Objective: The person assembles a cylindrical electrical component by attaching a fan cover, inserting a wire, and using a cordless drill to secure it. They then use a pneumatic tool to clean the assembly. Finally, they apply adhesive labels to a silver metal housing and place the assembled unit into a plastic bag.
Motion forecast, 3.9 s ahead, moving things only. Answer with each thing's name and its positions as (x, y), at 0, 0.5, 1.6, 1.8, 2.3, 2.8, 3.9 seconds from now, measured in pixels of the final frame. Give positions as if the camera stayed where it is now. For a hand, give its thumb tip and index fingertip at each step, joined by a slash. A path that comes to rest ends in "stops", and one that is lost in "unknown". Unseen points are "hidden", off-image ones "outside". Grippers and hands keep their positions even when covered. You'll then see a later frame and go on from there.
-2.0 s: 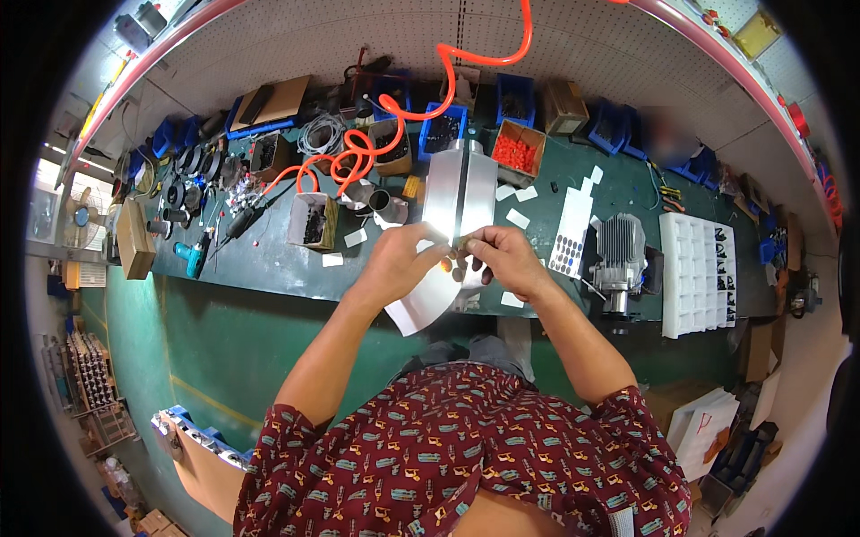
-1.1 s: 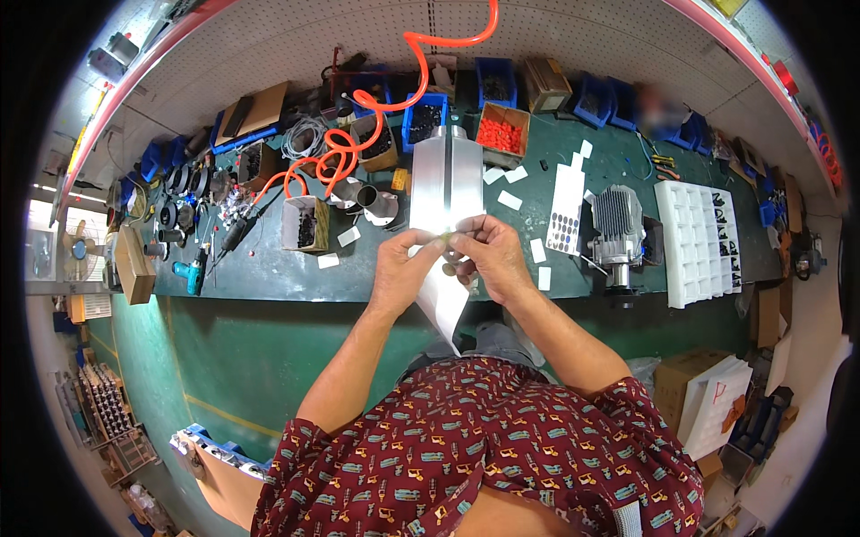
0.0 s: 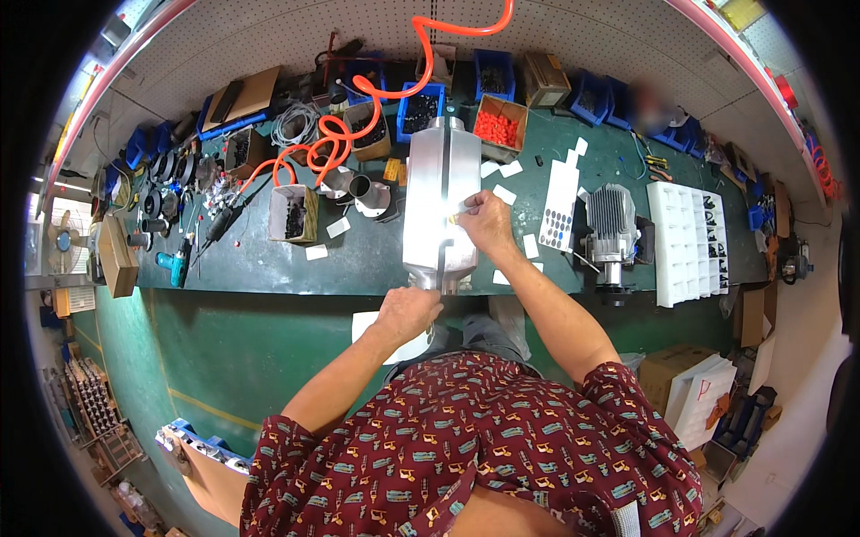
white backing sheet with orange stickers: (387, 340) (398, 302) (385, 303) (393, 318) (506, 221) (546, 241) (546, 241)
sheet of round holographic stickers: (559, 208) (559, 208) (558, 199) (558, 206) (577, 202) (564, 173) (553, 171)
left hand: (440, 308)/(428, 306) (434, 259)/(444, 230) (423, 255)/(444, 219) (437, 258)/(449, 230) (524, 168)/(509, 143) (562, 204)/(560, 204) (548, 191)/(544, 188)
right hand: (455, 218)/(469, 207) (453, 217)/(468, 209) (543, 232)/(563, 228) (540, 234)/(568, 231) (582, 220)/(584, 214) (579, 220)/(587, 207) (591, 210)/(582, 212)

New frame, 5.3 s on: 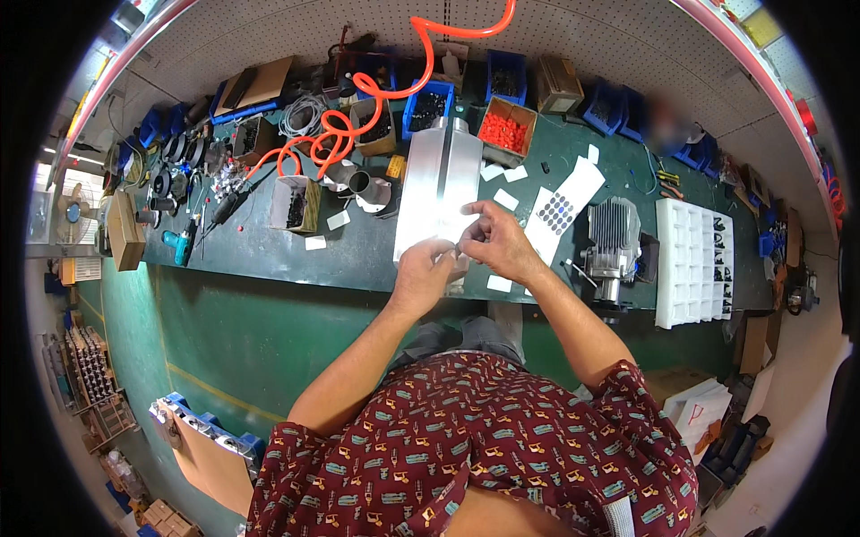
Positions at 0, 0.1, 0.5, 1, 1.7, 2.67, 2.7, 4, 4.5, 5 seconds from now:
round holographic sticker: (458, 244) (458, 242) (456, 203) (451, 200) hidden hidden hidden hidden hidden hidden
silver housing cover with yellow label: (421, 195) (421, 195) (419, 204) (419, 206) (419, 201) (428, 198) (428, 197) (543, 200) (546, 206) (546, 206)
silver lower housing shell: (460, 193) (460, 193) (456, 214) (455, 215) (460, 205) (463, 203) (464, 202) (497, 206) stops
left hand: (450, 255)/(450, 254) (444, 263)/(442, 263) (442, 302)/(434, 311) (439, 298)/(436, 309) (433, 293)/(422, 299) (439, 281)/(443, 279) (438, 282)/(441, 280) (517, 266)/(487, 248) (594, 251)/(569, 228) (582, 231)/(577, 233)
right hand: (464, 244)/(466, 213) (467, 234)/(470, 204) (458, 202)/(465, 178) (454, 200)/(462, 177) (486, 209)/(499, 206) (444, 288)/(441, 282) (443, 289)/(439, 284) (615, 268)/(624, 263) (614, 265)/(614, 251) (624, 252)/(622, 237)

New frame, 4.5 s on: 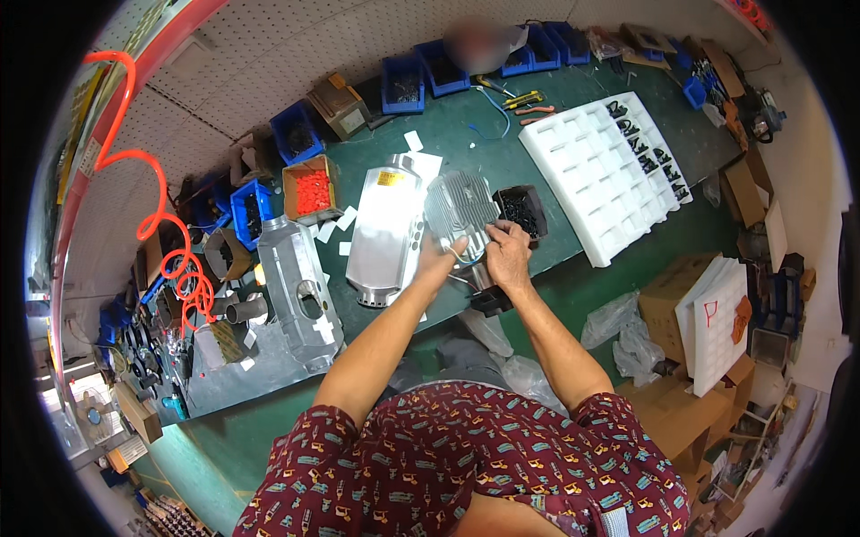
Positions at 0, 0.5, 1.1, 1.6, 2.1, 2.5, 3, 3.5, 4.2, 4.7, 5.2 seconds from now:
silver lower housing shell: (300, 293) (300, 293) (300, 293) (300, 293) (300, 293) (300, 293) (300, 293) (300, 293) (300, 293) (300, 293) (300, 317)
finned metal motor assembly with wire: (466, 231) (445, 236) (324, 287) (258, 351) (250, 320) (282, 299) (290, 288) (289, 288) (293, 295) (301, 299) (312, 289)
left hand: (462, 242)/(435, 229) (425, 238)/(434, 236) (295, 320)/(306, 270) (215, 371)/(248, 338) (220, 330)/(230, 311) (271, 300)/(244, 294) (296, 292)/(248, 281) (297, 278)/(247, 270) (305, 285)/(250, 289) (267, 357)/(272, 358) (320, 338)/(320, 333)
right hand: (492, 244)/(487, 228) (478, 234)/(470, 218) (361, 252)/(351, 251) (262, 317)/(257, 297) (270, 387)/(266, 387) (257, 360)/(252, 362) (262, 377)/(259, 379) (269, 366)/(267, 377) (283, 374)/(283, 387) (353, 325)/(365, 328) (353, 323)/(369, 317)

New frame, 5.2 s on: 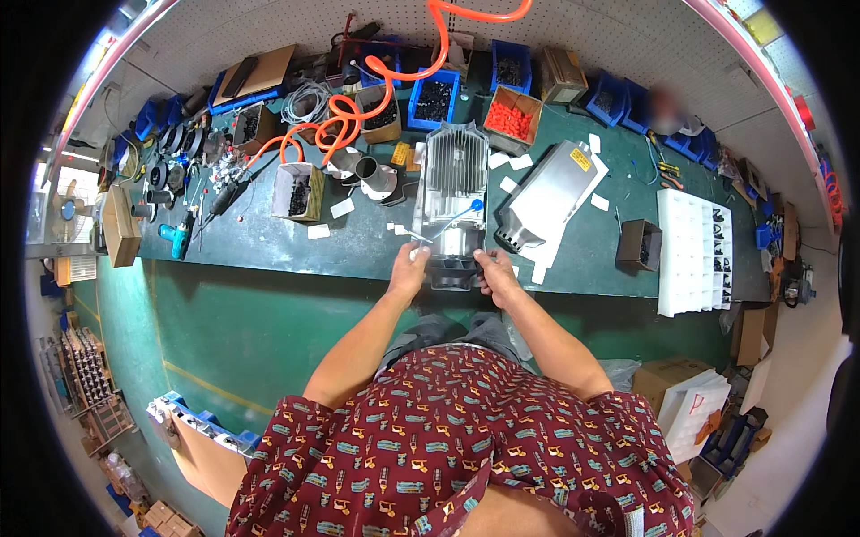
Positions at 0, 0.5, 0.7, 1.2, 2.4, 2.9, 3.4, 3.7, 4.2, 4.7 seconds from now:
silver lower housing shell: (449, 215) (448, 211) (433, 202) (426, 198) stops
small open cardboard parts box: (253, 129) (253, 129) (253, 129) (253, 129) (253, 129) (342, 124) (326, 117) (315, 108) stops
left hand: (426, 249)/(419, 245) (426, 239)/(423, 231) (432, 233)/(428, 231) (342, 209)/(344, 206) (246, 133)/(231, 132) (337, 125)/(341, 125) (334, 126)/(338, 124) (314, 110)/(314, 108) (330, 201)/(334, 210) (410, 240)/(405, 242)
right hand: (476, 251)/(483, 255) (491, 256)/(490, 260) (504, 263)/(502, 264) (513, 251)/(512, 256) (494, 319)/(495, 323) (487, 337)/(488, 341) (489, 340)/(486, 345) (521, 265)/(526, 259) (405, 242)/(400, 239) (459, 250)/(447, 248)

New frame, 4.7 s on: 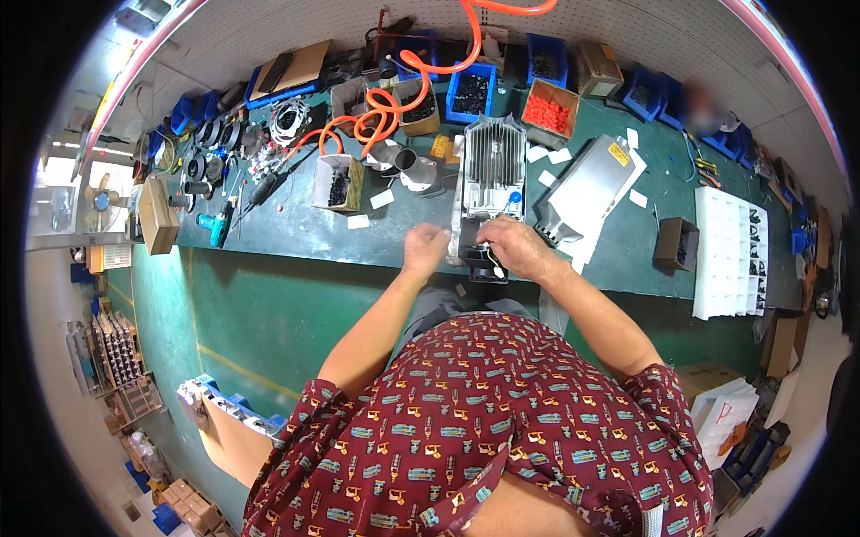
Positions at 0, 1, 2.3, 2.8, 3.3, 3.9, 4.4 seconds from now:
left hand: (447, 232)/(443, 234) (460, 230)/(456, 232) (280, 166)/(279, 163) (254, 145)/(256, 149) (225, 130)/(231, 131) (340, 95)/(340, 94) (347, 100)/(349, 98)
right hand: (495, 243)/(483, 240) (488, 246)/(480, 235) (480, 221)/(482, 214) (439, 213)/(440, 206) (394, 188)/(395, 181) (394, 156)/(393, 169) (432, 202)/(429, 212)

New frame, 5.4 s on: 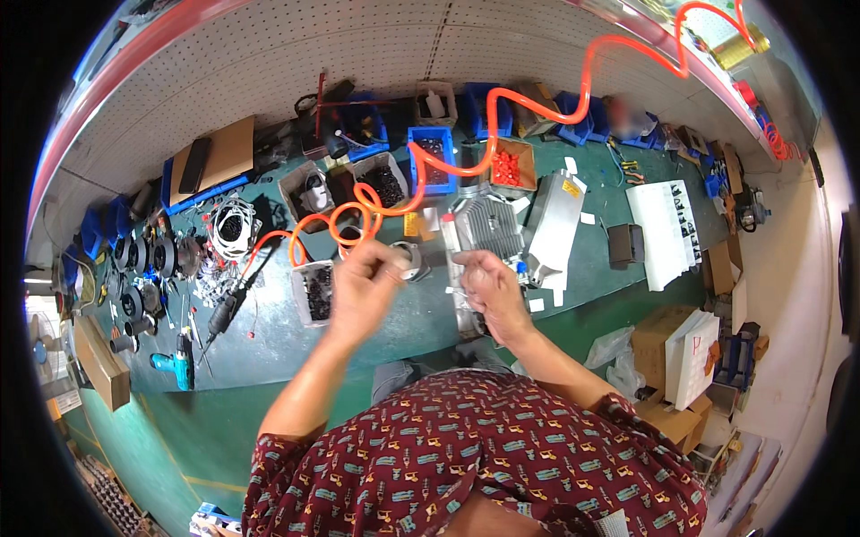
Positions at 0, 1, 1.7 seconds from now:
left hand: (401, 262)/(397, 263) (554, 274)/(544, 284) (509, 279)/(501, 280)
right hand: (471, 269)/(458, 260) (586, 266)/(574, 262) (523, 250)/(519, 255)

